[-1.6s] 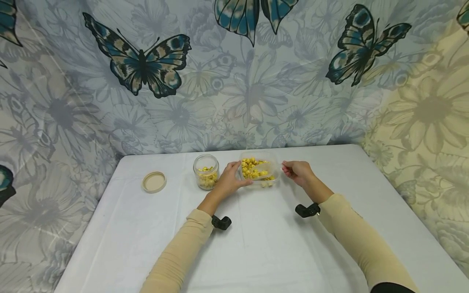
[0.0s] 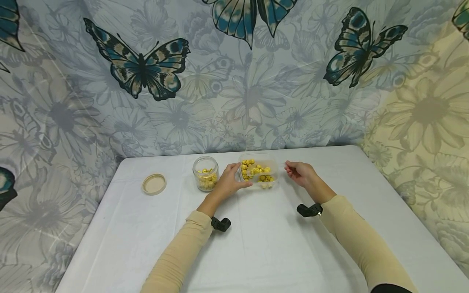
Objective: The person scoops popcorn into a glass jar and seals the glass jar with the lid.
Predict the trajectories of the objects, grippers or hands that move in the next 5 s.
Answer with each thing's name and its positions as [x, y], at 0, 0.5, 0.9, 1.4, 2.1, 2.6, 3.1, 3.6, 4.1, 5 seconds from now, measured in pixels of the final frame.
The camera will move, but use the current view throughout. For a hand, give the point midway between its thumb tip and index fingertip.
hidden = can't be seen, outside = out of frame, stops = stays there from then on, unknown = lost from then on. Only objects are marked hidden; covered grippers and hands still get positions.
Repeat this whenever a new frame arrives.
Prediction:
clear plastic scoop: [264, 169] [265, 169] [265, 168] [265, 167] [266, 163] [264, 158] [260, 153] [252, 149] [242, 149] [233, 152]
right hand: [293, 162] [293, 162] [294, 161] [294, 160] [295, 154] [293, 148] [289, 145] [281, 140] [272, 140] [262, 143]

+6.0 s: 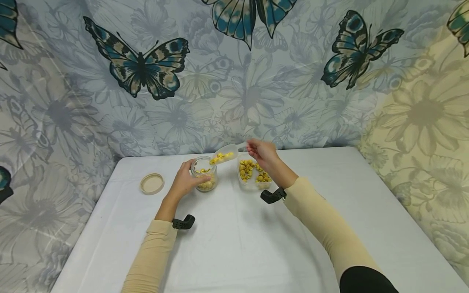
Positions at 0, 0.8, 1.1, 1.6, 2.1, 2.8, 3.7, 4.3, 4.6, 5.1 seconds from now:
clear plastic scoop: [226, 153] [226, 149] [226, 150] [226, 149] [225, 149] [225, 150] [238, 146] [250, 142] [256, 144] [262, 145]
left hand: [209, 168] [209, 168] [209, 168] [208, 168] [208, 168] [208, 167] [211, 158] [226, 149] [234, 151] [244, 158]
right hand: [253, 140] [250, 133] [250, 133] [250, 133] [250, 134] [250, 134] [263, 130] [277, 127] [282, 127] [287, 128]

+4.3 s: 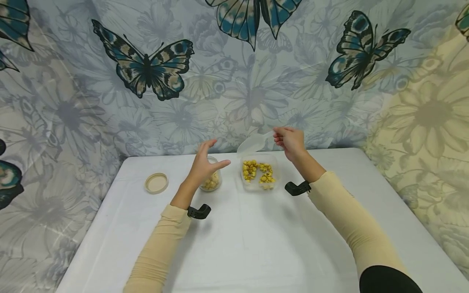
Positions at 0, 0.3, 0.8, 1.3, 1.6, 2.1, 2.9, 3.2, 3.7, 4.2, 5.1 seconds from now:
clear plastic scoop: [254, 142] [260, 144] [265, 146] [270, 148] [271, 151] [272, 152] [267, 161] [264, 165] [263, 172] stops
left hand: [229, 150] [238, 152] [248, 159] [253, 166] [254, 168] [254, 171] unknown
right hand: [280, 128] [286, 128] [291, 128] [292, 132] [292, 133] [282, 138] [286, 143] [284, 150] [285, 161] stops

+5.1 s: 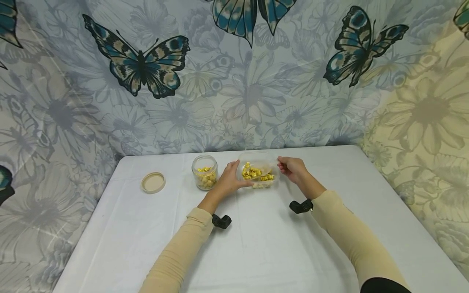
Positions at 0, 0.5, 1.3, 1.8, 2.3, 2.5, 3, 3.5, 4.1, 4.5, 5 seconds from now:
clear plastic scoop: [259, 170] [259, 169] [260, 167] [260, 167] [260, 166] [260, 165] [259, 162] [259, 156] [256, 152] [251, 150] [245, 147]
right hand: [284, 159] [287, 158] [288, 157] [289, 156] [289, 155] [289, 154] [289, 150] [290, 145] [287, 141] [281, 138] [275, 136]

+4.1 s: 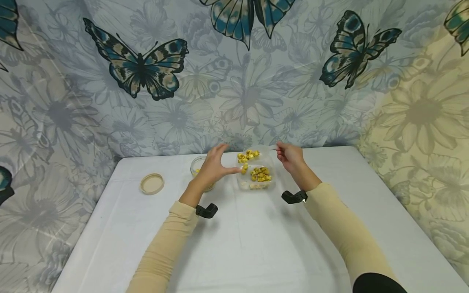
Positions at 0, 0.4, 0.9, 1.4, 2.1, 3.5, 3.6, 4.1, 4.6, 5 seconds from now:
clear plastic scoop: [254, 153] [249, 150] [243, 148] [235, 148] [226, 152] [222, 150] stops
left hand: [240, 157] [229, 155] [215, 157] [209, 162] [206, 167] stops
right hand: [284, 142] [279, 139] [273, 137] [265, 135] [255, 139] [245, 132] stops

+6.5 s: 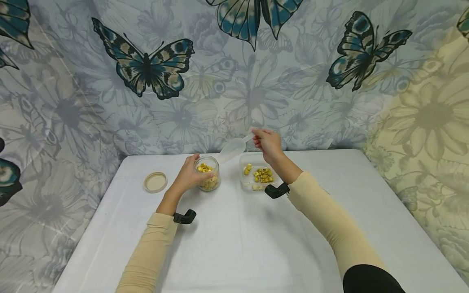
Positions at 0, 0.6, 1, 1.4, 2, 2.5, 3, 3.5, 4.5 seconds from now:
clear plastic scoop: [234, 148] [245, 144] [251, 145] [258, 146] [267, 152] [270, 153] [272, 152] [270, 159] [259, 172]
left hand: [212, 162] [222, 154] [237, 152] [248, 157] [253, 167] [253, 171] stops
right hand: [259, 130] [270, 126] [275, 125] [280, 127] [283, 132] [285, 133] [283, 133] [276, 140] [286, 163]

